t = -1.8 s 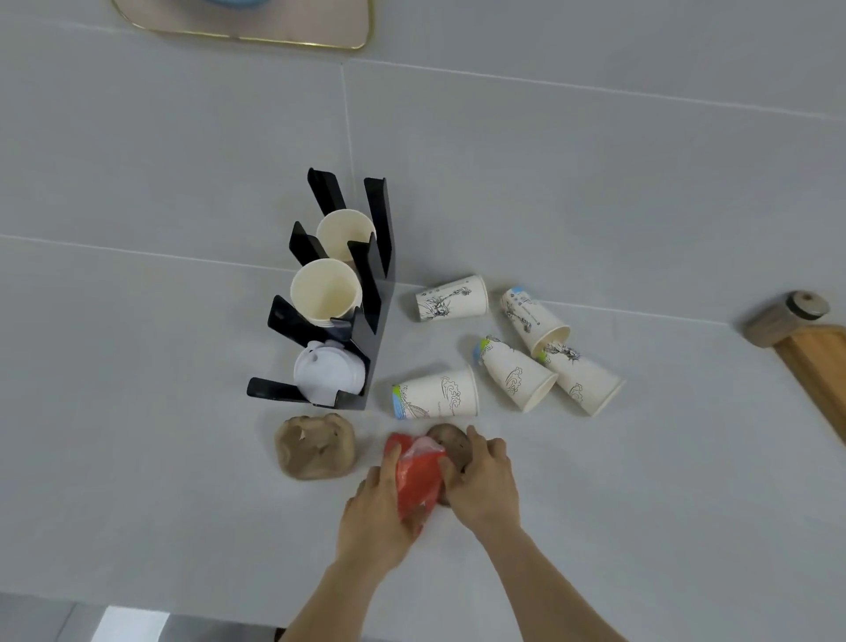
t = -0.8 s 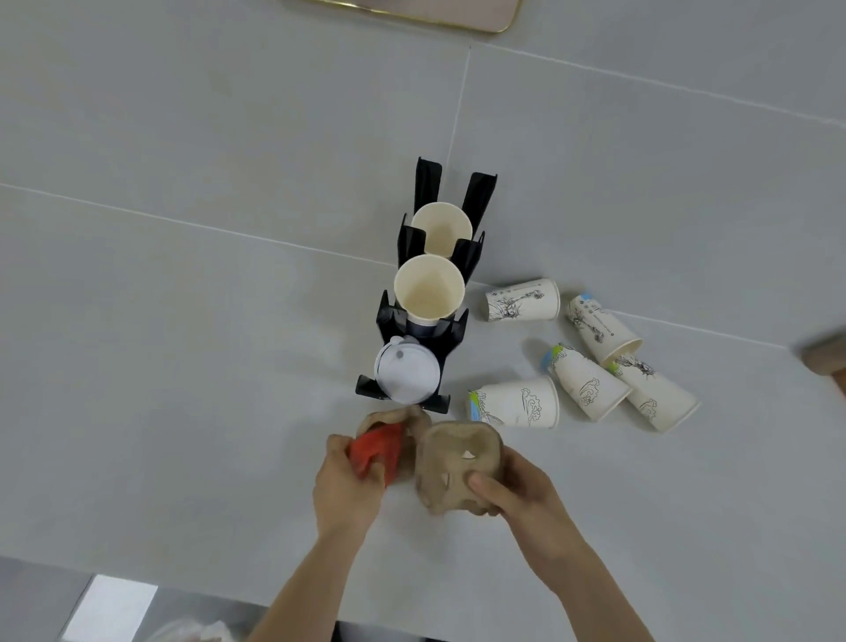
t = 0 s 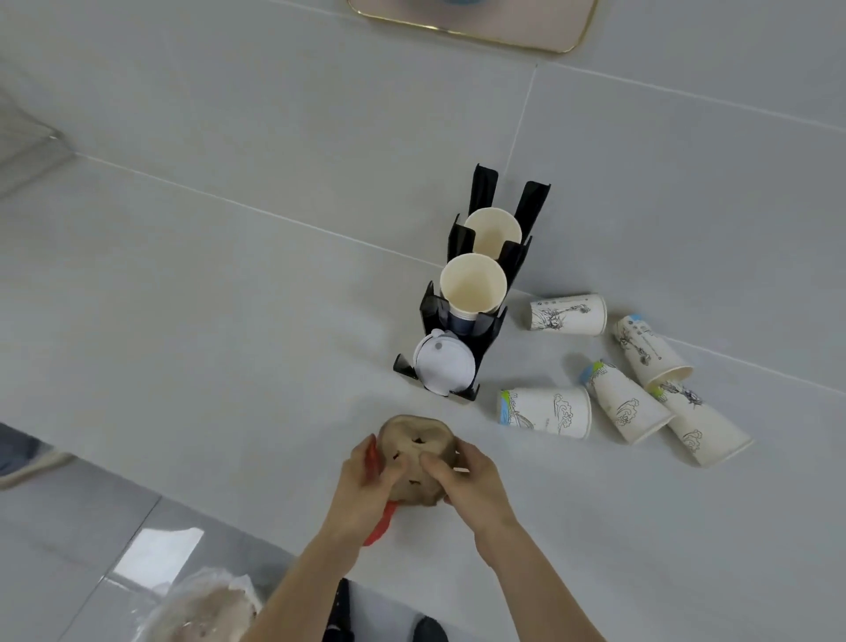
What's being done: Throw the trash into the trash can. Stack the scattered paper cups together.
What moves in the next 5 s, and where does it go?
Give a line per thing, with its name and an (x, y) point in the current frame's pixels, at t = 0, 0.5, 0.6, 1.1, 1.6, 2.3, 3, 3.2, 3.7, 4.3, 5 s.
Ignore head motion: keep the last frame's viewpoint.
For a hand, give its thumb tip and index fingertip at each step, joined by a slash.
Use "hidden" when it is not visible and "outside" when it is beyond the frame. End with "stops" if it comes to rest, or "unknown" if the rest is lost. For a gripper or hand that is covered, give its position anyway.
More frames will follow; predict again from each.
red plastic wrapper: (377, 496) (99, 601) outside outside outside hidden hidden hidden hidden hidden hidden
brown pulp cup carrier: (418, 458) (183, 517) (116, 558) outside outside hidden hidden hidden hidden hidden hidden
white printed paper cup: (545, 410) (545, 410) (545, 410) (545, 410) (545, 410) (545, 410) (545, 410) (545, 410) (562, 430) (576, 417) (578, 419)
white printed paper cup: (625, 401) (625, 401) (625, 401) (625, 401) (625, 401) (625, 401) (625, 401) (625, 401) (623, 399) (674, 375) (583, 408)
left hand: (409, 458)/(388, 435) (180, 519)/(141, 528) (113, 561)/(78, 575) outside outside (209, 328)/(169, 237) (660, 384)/(642, 302) (646, 407)/(628, 335) (568, 451)/(580, 383) (602, 456)/(591, 389) (609, 447)/(586, 369)
right hand: (423, 457)/(436, 440) (202, 505)/(238, 471) (141, 542)/(181, 505) outside outside/(16, 510) (273, 333)/(350, 253) (712, 391)/(747, 351) (676, 417)/(698, 388) (663, 442)/(646, 401) (755, 374)/(747, 354) (644, 415)/(633, 418)

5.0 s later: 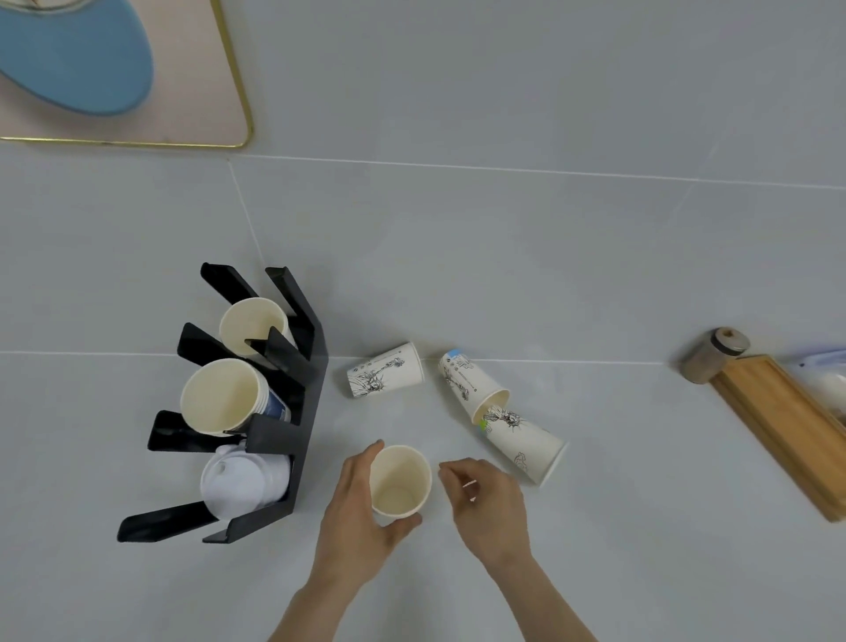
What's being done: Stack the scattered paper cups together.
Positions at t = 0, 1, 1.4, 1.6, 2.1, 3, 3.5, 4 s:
white printed paper cup: (398, 492) (409, 495) (405, 499) (405, 495) (408, 472) stops
white printed paper cup: (525, 443) (428, 444) (406, 473) (406, 470) (408, 455) hidden hidden hidden
white printed paper cup: (473, 385) (473, 385) (473, 385) (473, 385) (466, 390) (419, 421) (410, 445) (411, 445)
white printed paper cup: (385, 371) (385, 371) (385, 371) (385, 371) (385, 371) (385, 371) (385, 371) (379, 413)
left hand: (422, 520)/(382, 441) (434, 507)/(385, 431) (443, 514)/(379, 425) (436, 503)/(389, 432) (432, 487)/(390, 417) (441, 476)/(382, 404) (432, 472)/(389, 406) (435, 472)/(387, 406)
right hand: (449, 470)/(441, 476) (449, 459)/(444, 440) (422, 479)/(431, 439) (419, 479)/(425, 443) (472, 404)/(479, 416) (437, 440)/(435, 421) (418, 444)/(428, 403) (422, 423)/(423, 411)

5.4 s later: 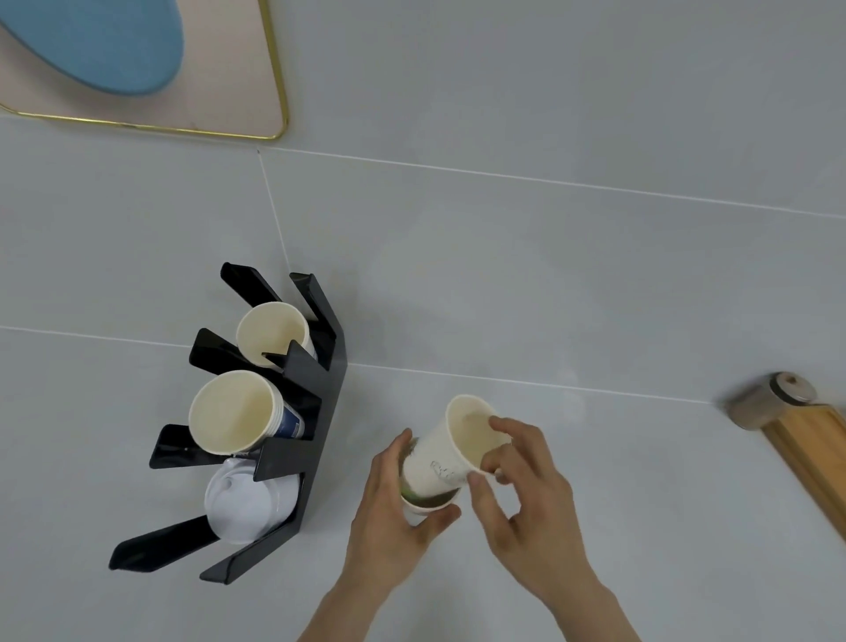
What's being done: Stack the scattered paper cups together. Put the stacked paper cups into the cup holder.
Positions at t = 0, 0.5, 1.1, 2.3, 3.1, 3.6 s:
white printed paper cup: (427, 503) (424, 507) (425, 508) (235, 227) (241, 341) hidden
white printed paper cup: (452, 447) (430, 476) (432, 480) (173, 91) (172, 292) (185, 302)
left hand: (463, 513)/(414, 431) (399, 465)/(404, 446) (401, 467)/(396, 451) (127, 77)/(159, 93) (212, 299)/(215, 297) (226, 310)/(217, 308)
right hand: (473, 474)/(484, 468) (458, 464)/(453, 438) (456, 466)/(454, 456) (277, 77)/(287, 93) (283, 308)/(286, 307) (286, 316)/(297, 317)

